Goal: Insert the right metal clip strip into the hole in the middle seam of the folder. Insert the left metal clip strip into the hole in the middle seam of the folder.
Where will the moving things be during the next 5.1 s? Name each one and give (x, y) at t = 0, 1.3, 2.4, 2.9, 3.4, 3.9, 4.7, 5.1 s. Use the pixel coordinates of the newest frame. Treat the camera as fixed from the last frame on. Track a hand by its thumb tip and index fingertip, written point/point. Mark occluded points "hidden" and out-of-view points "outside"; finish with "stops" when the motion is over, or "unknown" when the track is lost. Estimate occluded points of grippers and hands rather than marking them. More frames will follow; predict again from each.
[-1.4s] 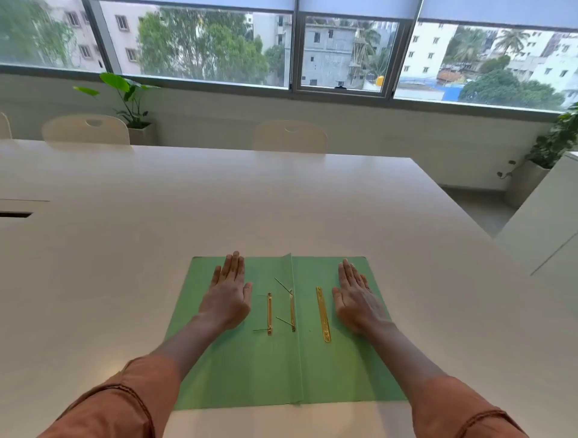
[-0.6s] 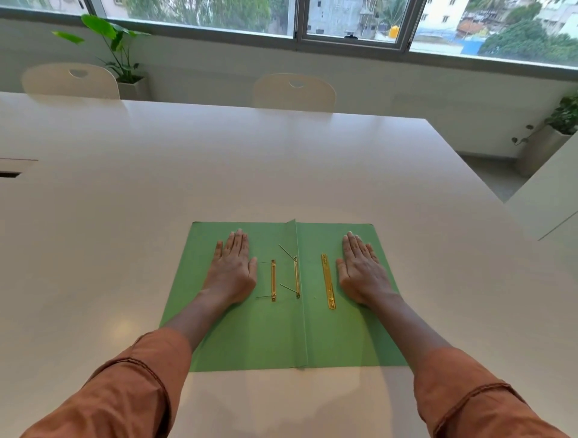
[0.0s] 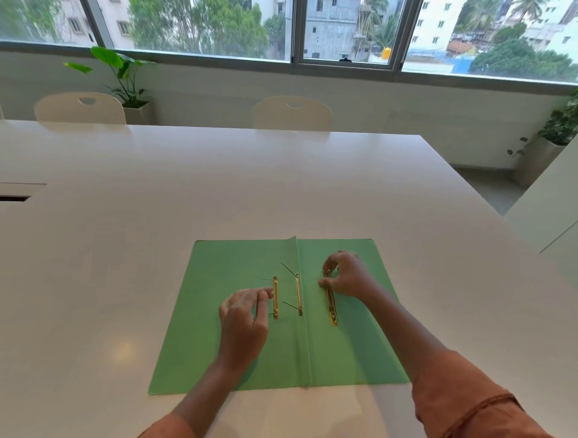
flat gold metal clip strip: (331, 299) (330, 300) (298, 286) stops
left hand: (264, 296)/(274, 292) (293, 310)/(291, 303) (296, 308)/(299, 300) (296, 308)/(298, 300) (296, 307)/(298, 299) (286, 274)/(283, 260) (294, 271)/(298, 263) (294, 269)/(299, 259)
right hand: (320, 283)/(324, 271) (325, 284)/(328, 269) (291, 267)/(293, 253) (290, 267)/(293, 253) (291, 268)/(293, 254) (288, 271)/(297, 253) (295, 261)/(298, 254) (295, 260)/(298, 252)

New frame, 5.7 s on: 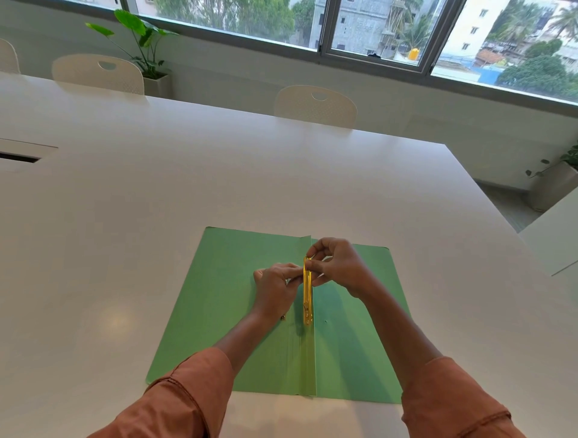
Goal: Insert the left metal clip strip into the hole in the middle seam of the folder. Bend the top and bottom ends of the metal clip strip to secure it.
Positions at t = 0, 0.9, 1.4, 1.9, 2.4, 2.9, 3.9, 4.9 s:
flat gold metal clip strip: (308, 291) (310, 302) stops
left hand: (305, 275)/(312, 270) (315, 323)/(311, 286) (311, 314)/(312, 288) (307, 317)/(312, 297) (308, 313)/(311, 295) (308, 312)/(312, 290) (308, 312)/(312, 291) (308, 307)/(313, 292)
right hand: (307, 266)/(311, 259) (311, 278)/(316, 274) (315, 277)/(316, 275) (318, 277)/(315, 274) (320, 274)/(316, 275) (320, 265)/(313, 271) (312, 274)/(313, 269) (318, 326)/(313, 324)

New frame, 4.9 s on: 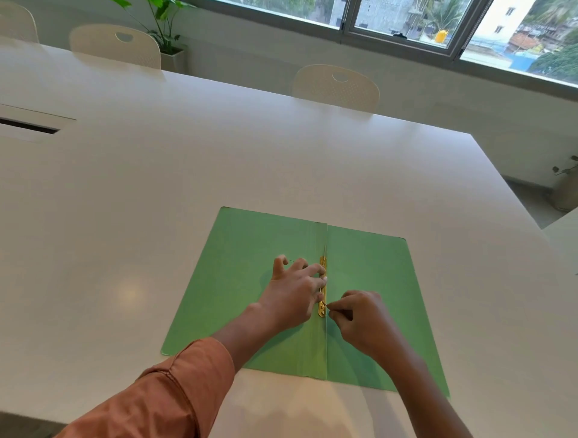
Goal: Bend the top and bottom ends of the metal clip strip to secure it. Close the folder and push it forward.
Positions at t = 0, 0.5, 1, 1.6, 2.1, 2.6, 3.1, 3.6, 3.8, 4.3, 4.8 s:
green paper folder: (313, 294) (313, 294) (313, 294) (313, 294) (313, 294) (314, 296) (313, 295) (314, 291) (329, 296) (388, 297) (371, 302)
left hand: (321, 292)/(326, 278) (319, 291)/(325, 277) (320, 292)/(325, 276) (320, 293)/(326, 280) (241, 233)/(221, 221) (236, 212)/(224, 210) (229, 210)/(219, 213) (236, 160)/(250, 179) (258, 164)/(290, 189) (337, 274)/(324, 263) (331, 288)/(309, 271)
right hand: (330, 312)/(325, 309) (328, 318)/(328, 334) (322, 322)/(317, 326) (321, 325)/(324, 331) (328, 320)/(333, 334) (340, 326)/(339, 329) (341, 327)/(340, 327) (346, 320)/(343, 325) (379, 298)/(364, 302) (496, 274)/(445, 280) (414, 346)/(434, 315)

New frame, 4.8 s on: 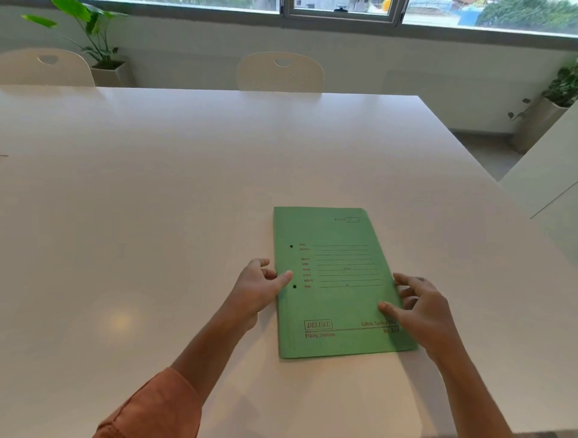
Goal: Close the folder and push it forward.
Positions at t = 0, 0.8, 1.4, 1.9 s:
green paper folder: (335, 276) (294, 227) (180, 195) (179, 202)
left hand: (289, 271)/(269, 260) (249, 239)/(237, 214) (140, 203)/(136, 188) (143, 213)/(136, 198)
right hand: (379, 309)/(394, 276) (342, 258)/(357, 232) (225, 219)/(221, 202) (219, 223)/(227, 212)

